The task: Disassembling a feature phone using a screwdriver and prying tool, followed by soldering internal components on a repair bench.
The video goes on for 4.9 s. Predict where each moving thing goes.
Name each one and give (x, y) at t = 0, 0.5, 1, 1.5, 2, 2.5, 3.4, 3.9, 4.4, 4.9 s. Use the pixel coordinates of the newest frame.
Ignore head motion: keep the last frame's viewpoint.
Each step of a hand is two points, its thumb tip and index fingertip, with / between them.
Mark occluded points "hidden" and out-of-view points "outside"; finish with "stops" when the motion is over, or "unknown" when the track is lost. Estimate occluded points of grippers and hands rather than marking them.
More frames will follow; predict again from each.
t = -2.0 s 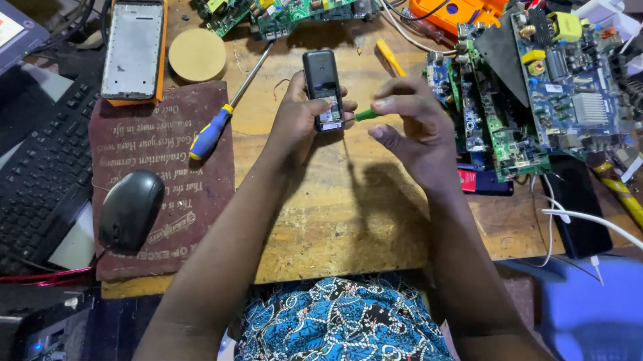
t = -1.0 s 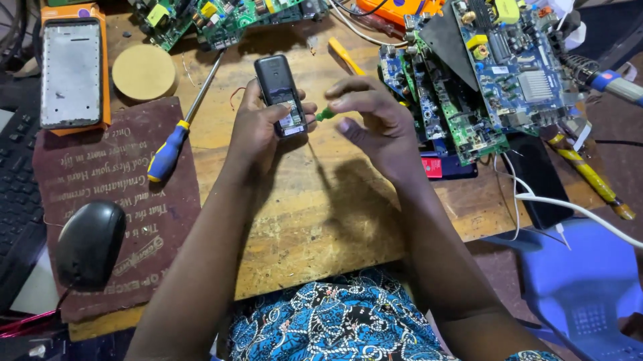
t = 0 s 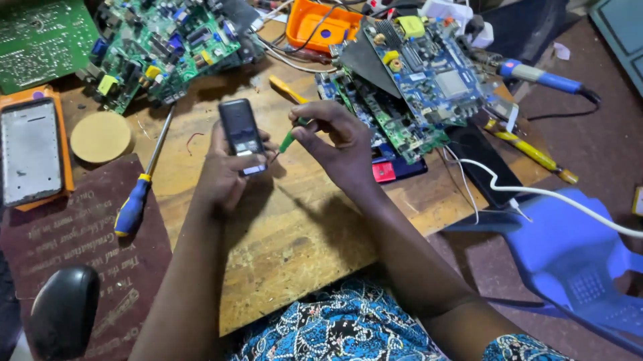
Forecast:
black feature phone: (243, 136) (252, 144) (247, 161) stops
green and black precision screwdriver: (289, 138) (314, 140) (308, 155) (341, 114) (326, 117) (310, 125) (354, 140) (361, 144) (297, 183) (299, 182)
stack of circuit boards with blue top board: (422, 78) (422, 78) (422, 78) (417, 72) (396, 72) (389, 64) (381, 75) (389, 72) (388, 83) (388, 83)
white charging cable: (537, 192) (537, 192) (537, 192) (537, 192) (537, 192) (537, 192) (613, 221) (434, 190) stops
left hand: (268, 158)/(242, 117) (257, 144)/(251, 138) (299, 176)/(307, 163) (357, 118)/(340, 92) (345, 121)/(325, 99) (326, 126)/(324, 103) (359, 145)/(359, 107) (364, 140)/(370, 95) (309, 192)/(314, 183) (298, 184)/(306, 171)
right hand: (291, 129)/(295, 105) (324, 124)/(335, 103) (311, 161)/(317, 114) (483, 85)/(496, 84) (445, 88)/(476, 83) (452, 113)/(473, 84) (550, 127)/(548, 119) (487, 137)/(481, 123) (452, 183)/(447, 174) (357, 197)/(348, 189)

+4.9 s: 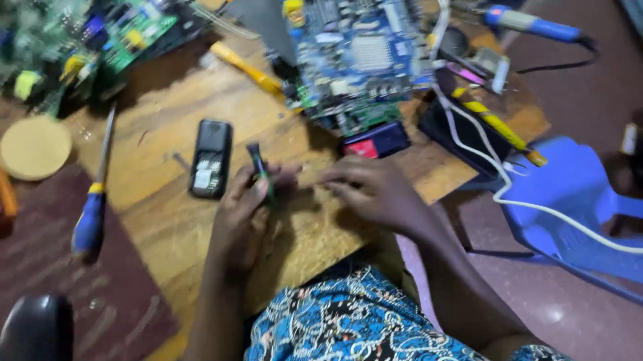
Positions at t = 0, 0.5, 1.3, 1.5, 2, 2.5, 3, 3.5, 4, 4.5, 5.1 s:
black feature phone: (210, 158) (210, 151) (171, 140) (168, 139) (165, 141) (168, 140) (170, 139) (167, 141) (171, 139) stops
green and black precision screwdriver: (264, 178) (229, 112) (225, 107) (226, 107) (223, 108) (221, 110) (222, 109) (220, 113) (220, 114) (218, 116) (216, 111)
left hand: (263, 182)/(272, 165) (222, 157)/(185, 131) (173, 146)/(165, 122) (176, 150)/(167, 127) (172, 155)/(166, 126) (175, 151)/(168, 125) (175, 149)/(166, 125) (173, 149)/(166, 127) (173, 147)/(166, 127) stops
right hand: (330, 189)/(319, 181) (226, 132)/(236, 140) (209, 118)/(206, 123) (207, 119)/(203, 108) (207, 118)/(208, 103) (204, 122)/(207, 107) (204, 121)/(205, 106) (204, 124)/(203, 109) (203, 124)/(201, 110) (199, 133)/(203, 120) (209, 129)/(196, 103)

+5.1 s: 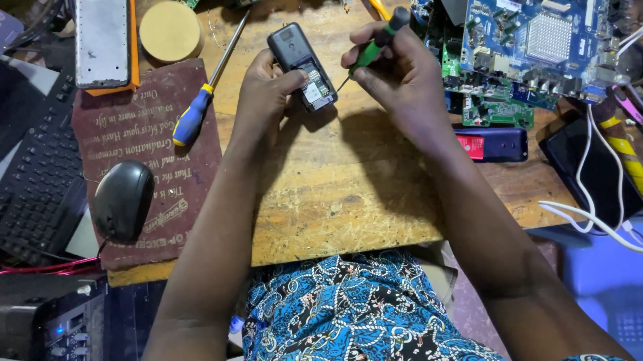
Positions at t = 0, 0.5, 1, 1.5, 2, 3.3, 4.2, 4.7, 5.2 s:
black feature phone: (302, 67) (301, 66) (300, 65) (296, 63) (296, 66) (331, 111) (299, 77) stops
green and black precision screwdriver: (370, 53) (374, 51) (376, 49) (381, 43) (385, 41) (384, 44) (358, 65) stops
left hand: (306, 76)/(302, 53) (306, 75)/(301, 51) (303, 79)/(301, 53) (300, 76)/(298, 50) (302, 82)/(291, 46) (306, 78)/(305, 83) (308, 68)/(305, 64) (306, 65)/(314, 64) (306, 65)/(303, 60)
right hand: (352, 70)/(356, 38) (356, 65)/(364, 43) (357, 63)/(366, 40) (364, 55)/(370, 39) (369, 51)/(376, 35) (362, 57)/(373, 36) (348, 82)/(369, 11) (353, 75)/(369, 17) (347, 77)/(364, 24)

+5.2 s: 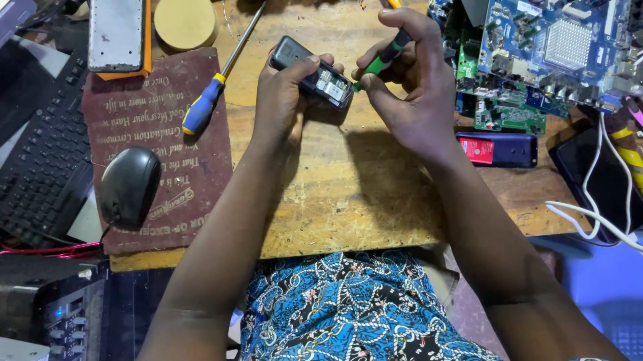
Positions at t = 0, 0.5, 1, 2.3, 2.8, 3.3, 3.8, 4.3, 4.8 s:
green and black precision screwdriver: (378, 65) (367, 87) (354, 94) (356, 94) (354, 93) (355, 94) (359, 87) (362, 83) (367, 80)
right hand: (364, 73)/(387, 19) (342, 96)/(357, 76) (341, 110)/(340, 88) (364, 92)/(347, 79) (364, 97)/(354, 98) (370, 90)/(361, 89) (373, 92)/(363, 86) (368, 91)/(375, 82) (373, 82)/(376, 65)

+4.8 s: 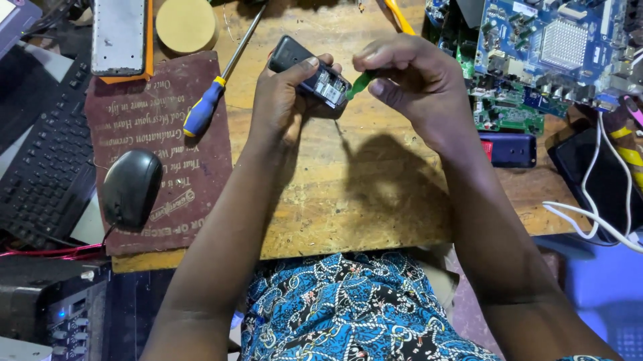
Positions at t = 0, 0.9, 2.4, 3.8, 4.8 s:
black feature phone: (309, 73) (311, 73) (343, 121) stops
green and black precision screwdriver: (363, 81) (372, 75) (391, 54) (381, 77) (374, 88)
left hand: (322, 63)/(318, 58) (322, 63)/(325, 58) (348, 97)/(347, 83) (347, 121)/(351, 76) (346, 117)/(341, 78)
right hand: (369, 83)/(372, 66) (380, 66)/(386, 54) (411, 43)/(417, 34) (382, 56)/(395, 26) (368, 69)/(372, 48)

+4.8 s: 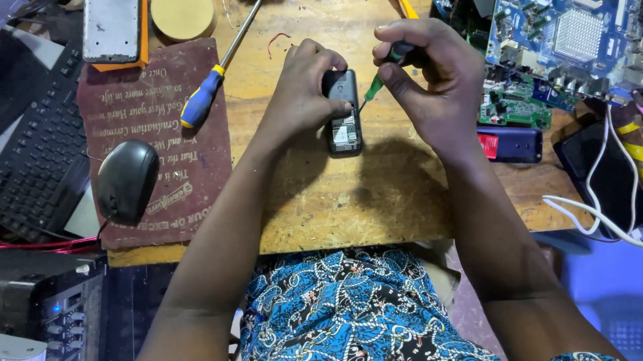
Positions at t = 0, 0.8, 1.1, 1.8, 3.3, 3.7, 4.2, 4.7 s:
green and black precision screwdriver: (381, 78) (372, 78) (370, 82) (373, 71) (342, 88) (353, 90) (343, 100) (339, 103)
left hand: (349, 109)/(344, 69) (353, 107)/(341, 70) (350, 108)/(343, 72) (344, 85)/(342, 64) (351, 100)/(336, 72) (345, 99)/(337, 74) (337, 102)/(336, 77) (338, 100)/(335, 76)
right hand: (375, 58)/(380, 36) (351, 94)/(354, 60) (368, 89)/(358, 54) (366, 73)/(375, 31) (331, 96)/(330, 64) (334, 97)/(340, 76) (333, 108)/(322, 93) (336, 115)/(333, 94)

